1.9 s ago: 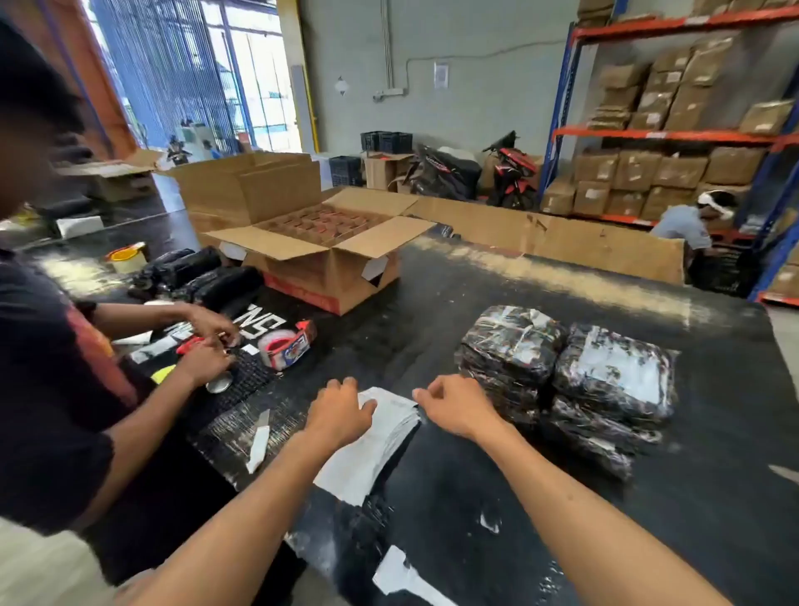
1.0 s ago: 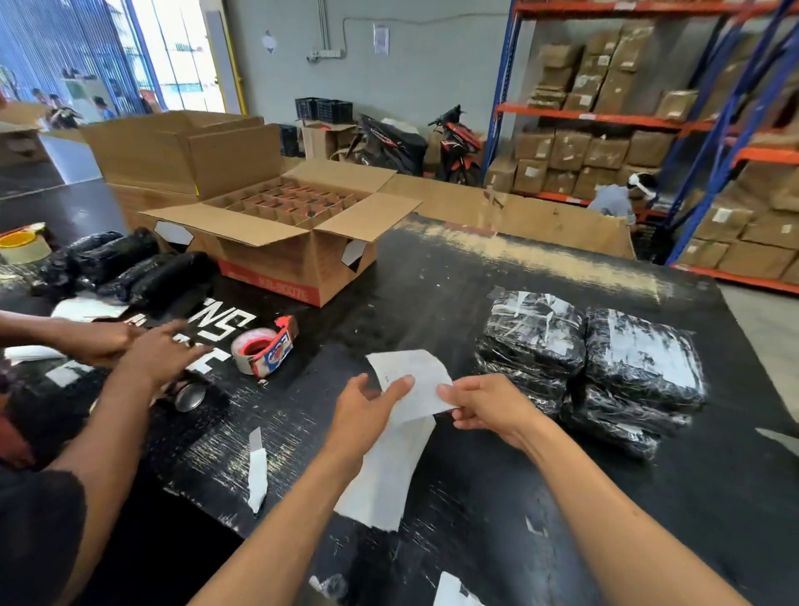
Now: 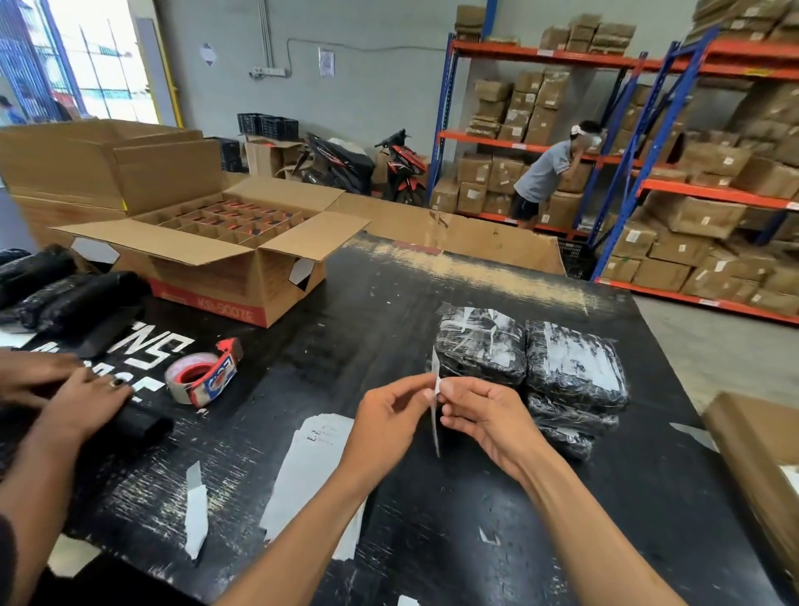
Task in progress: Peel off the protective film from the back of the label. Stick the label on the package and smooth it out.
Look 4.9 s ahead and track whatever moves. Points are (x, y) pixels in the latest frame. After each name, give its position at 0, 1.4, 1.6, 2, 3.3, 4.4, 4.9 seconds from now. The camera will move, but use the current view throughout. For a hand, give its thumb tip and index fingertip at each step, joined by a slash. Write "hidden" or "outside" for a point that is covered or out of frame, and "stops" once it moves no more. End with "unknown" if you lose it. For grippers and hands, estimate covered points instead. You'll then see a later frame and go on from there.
white shipping label: (436, 402) (400, 391) (377, 371) (345, 293) (513, 301) (485, 324) (486, 331)
white label backing film: hidden (437, 408) (455, 412) (421, 437) (411, 411) stops
left hand: (427, 390)/(437, 373) (372, 371)/(380, 383) (342, 339)/(353, 352) (325, 279)/(335, 279) (475, 295)/(488, 315) (457, 330)/(460, 321) (449, 328)/(450, 322)
right hand: (443, 388)/(433, 388) (484, 439)/(485, 424) (502, 444)/(507, 441) (474, 424)/(468, 430) (536, 309)/(527, 310) (509, 339)/(520, 326) (513, 343)/(524, 318)

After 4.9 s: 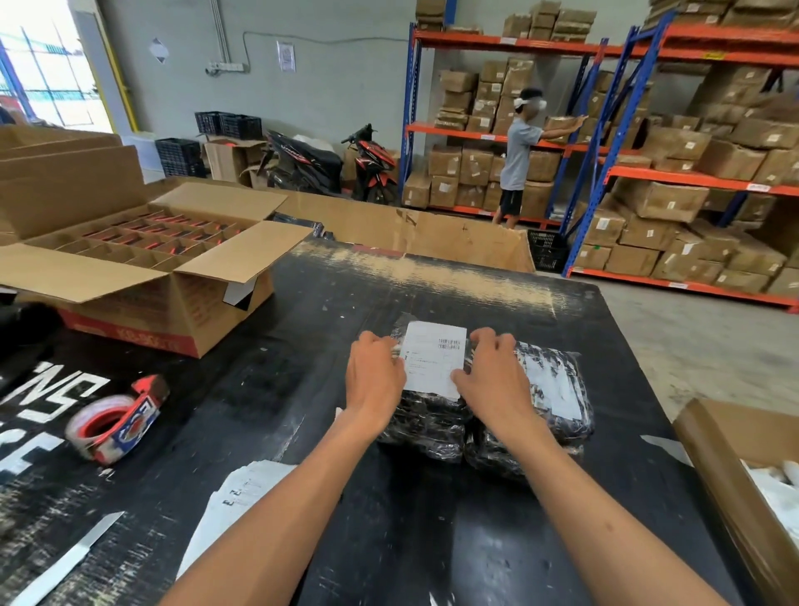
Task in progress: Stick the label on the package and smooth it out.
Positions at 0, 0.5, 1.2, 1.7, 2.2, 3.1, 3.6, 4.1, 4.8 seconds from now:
white shipping label: (432, 359) (427, 350) (417, 352) (430, 361) (424, 362) (481, 383) (693, 534) outside outside
black plastic-wrapped package: (427, 381) (427, 381) (427, 381) (427, 381) (423, 377) (480, 408) (696, 561) outside outside
left hand: (391, 356)/(393, 347) (393, 370)/(388, 345) (399, 344)/(397, 326) (414, 329)/(408, 312) (397, 326)/(382, 349) (441, 355)/(418, 331) (639, 496)/(617, 449) (688, 586)/(658, 532) (685, 584)/(653, 532)
right hand: (464, 370)/(475, 339) (418, 367)/(414, 347) (425, 346)/(444, 325) (446, 351)/(462, 328) (448, 344)/(471, 329) (527, 352)/(538, 331) (754, 508)/(740, 496) (760, 590)/(776, 578) (774, 603)/(776, 587)

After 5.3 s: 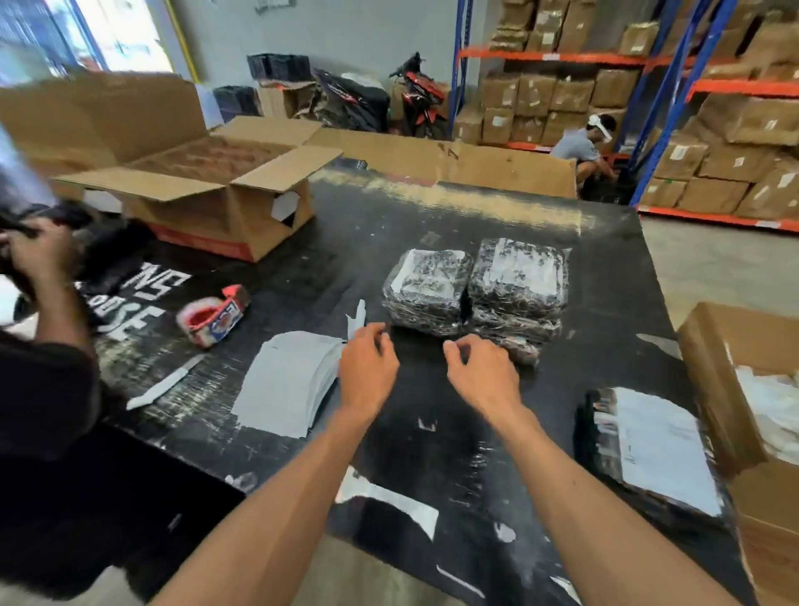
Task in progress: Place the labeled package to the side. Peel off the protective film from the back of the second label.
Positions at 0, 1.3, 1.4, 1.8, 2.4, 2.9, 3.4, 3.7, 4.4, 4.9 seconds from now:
white shipping label: (285, 381) (337, 284) (345, 282) (393, 289) (412, 325) (410, 339) (398, 329) (355, 271) (297, 224) (381, 258)
white label backing film: hidden hidden hidden hidden hidden hidden hidden (390, 298) (382, 317) (384, 326)
left hand: (383, 336)/(383, 327) (323, 276)/(312, 267) (335, 271)/(323, 264) (373, 274)/(384, 266) (386, 284)/(397, 285) (383, 291)/(389, 306) (366, 290)/(371, 300) (315, 235)/(309, 254) (263, 184)/(271, 190) (359, 227)/(361, 229)
right hand: (447, 342)/(450, 353) (348, 293)/(347, 299) (359, 292)/(359, 299) (386, 277)/(385, 284) (399, 280)/(392, 284) (398, 289)/(391, 297) (394, 301)/(390, 309) (423, 309)/(421, 318) (391, 319)/(399, 329) (396, 226)/(384, 257)

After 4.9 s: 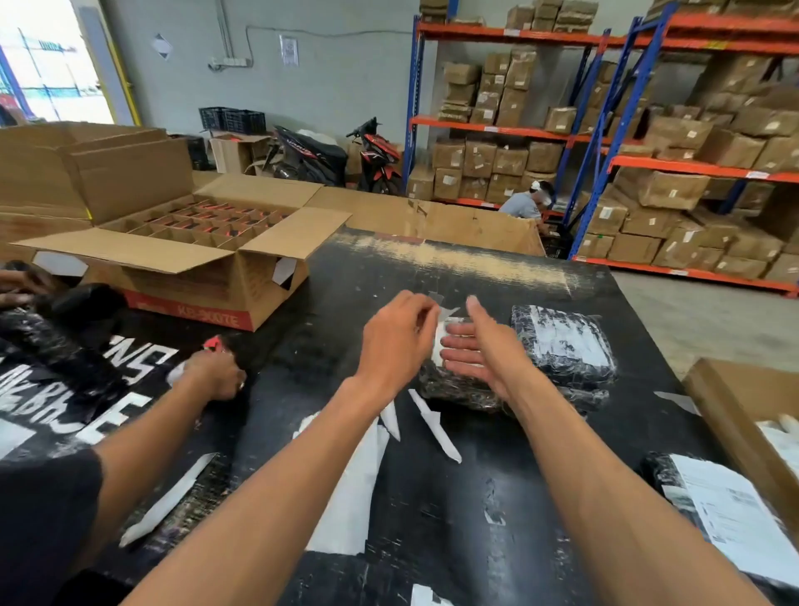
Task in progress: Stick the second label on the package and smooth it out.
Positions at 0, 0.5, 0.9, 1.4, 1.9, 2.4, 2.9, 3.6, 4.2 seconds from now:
white shipping label: (441, 335) (573, 291) (588, 310) (575, 323) (570, 332) (552, 334) (552, 337) (560, 335) (554, 339)
left hand: (433, 307)/(433, 309) (541, 258)/(550, 300) (557, 312)/(556, 304) (544, 326)/(545, 321) (540, 324)/(520, 304) (539, 329)/(529, 314) (538, 319)/(520, 306) (530, 325)/(519, 318) (534, 299)/(496, 303)
right hand: (463, 304)/(445, 334) (597, 295)/(588, 300) (605, 336)/(609, 332) (601, 344)/(597, 351) (600, 342)/(608, 319) (554, 319)/(540, 307) (578, 320)/(572, 326) (600, 334)/(594, 334) (579, 299)/(589, 328)

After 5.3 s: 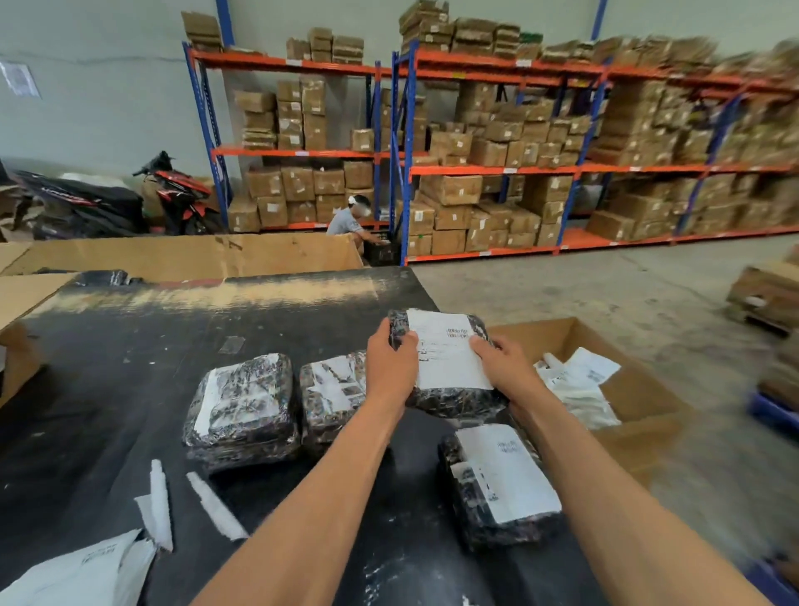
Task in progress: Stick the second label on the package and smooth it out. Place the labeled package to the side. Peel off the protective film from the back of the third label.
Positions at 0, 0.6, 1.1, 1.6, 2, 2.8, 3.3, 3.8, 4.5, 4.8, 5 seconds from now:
white shipping label: (446, 350) (508, 445) (502, 446) (504, 433) stops
black plastic-wrapped package: (446, 365) (506, 462) (503, 462) (497, 447) stops
white shipping label: (69, 577) (69, 577) (69, 577) (69, 577) outside (110, 483) (140, 476) (144, 519) (106, 453) (94, 438) (85, 435)
white label backing film: hidden hidden hidden hidden hidden hidden hidden hidden (178, 415) (173, 433) (178, 434)
left hand: (411, 329)/(385, 315) (473, 429)/(436, 421) (464, 422)/(445, 430) (125, 516)/(126, 505) outside (108, 561)/(91, 488) (134, 489)/(125, 438) (100, 454)/(123, 484) (12, 432)/(39, 444) outside/(0, 416) outside
right hand: (473, 336)/(473, 344) (524, 422)/(536, 424) (525, 414)/(548, 402) (205, 480)/(210, 501) (85, 599)/(120, 590) (100, 492)/(109, 494) (137, 440)/(129, 458) (138, 441)/(129, 461) (176, 453)/(180, 466) (211, 443)/(216, 457) (224, 443)/(229, 457)

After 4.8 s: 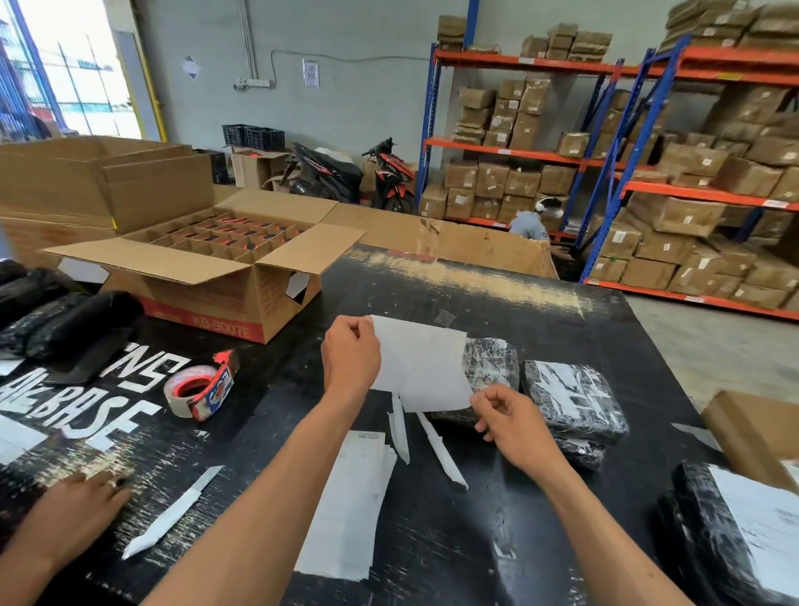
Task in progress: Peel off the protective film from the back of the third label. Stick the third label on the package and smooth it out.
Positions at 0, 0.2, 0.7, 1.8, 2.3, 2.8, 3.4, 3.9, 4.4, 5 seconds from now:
white shipping label: (406, 360) (401, 355) (377, 346) (462, 369) (570, 358) (587, 375) (571, 379) (561, 384) (558, 394) (564, 391)
white label backing film: (447, 377) (449, 380) (447, 383) (432, 470) stops
left hand: (362, 314)/(370, 324) (360, 310)/(367, 319) (328, 304)/(337, 314) (458, 362)/(457, 364) (541, 340)/(547, 355) (565, 370)/(566, 368) (549, 374)/(546, 371) (536, 388)/(528, 374) (533, 387)/(524, 379) (536, 387)/(526, 388)
right hand: (471, 397)/(471, 410) (479, 401)/(480, 415) (491, 407)/(492, 421) (455, 351)/(450, 365) (590, 360)/(583, 365) (615, 388)/(618, 376) (598, 393)/(599, 382) (574, 396)/(561, 382) (539, 367)/(528, 356) (563, 393)/(557, 372)

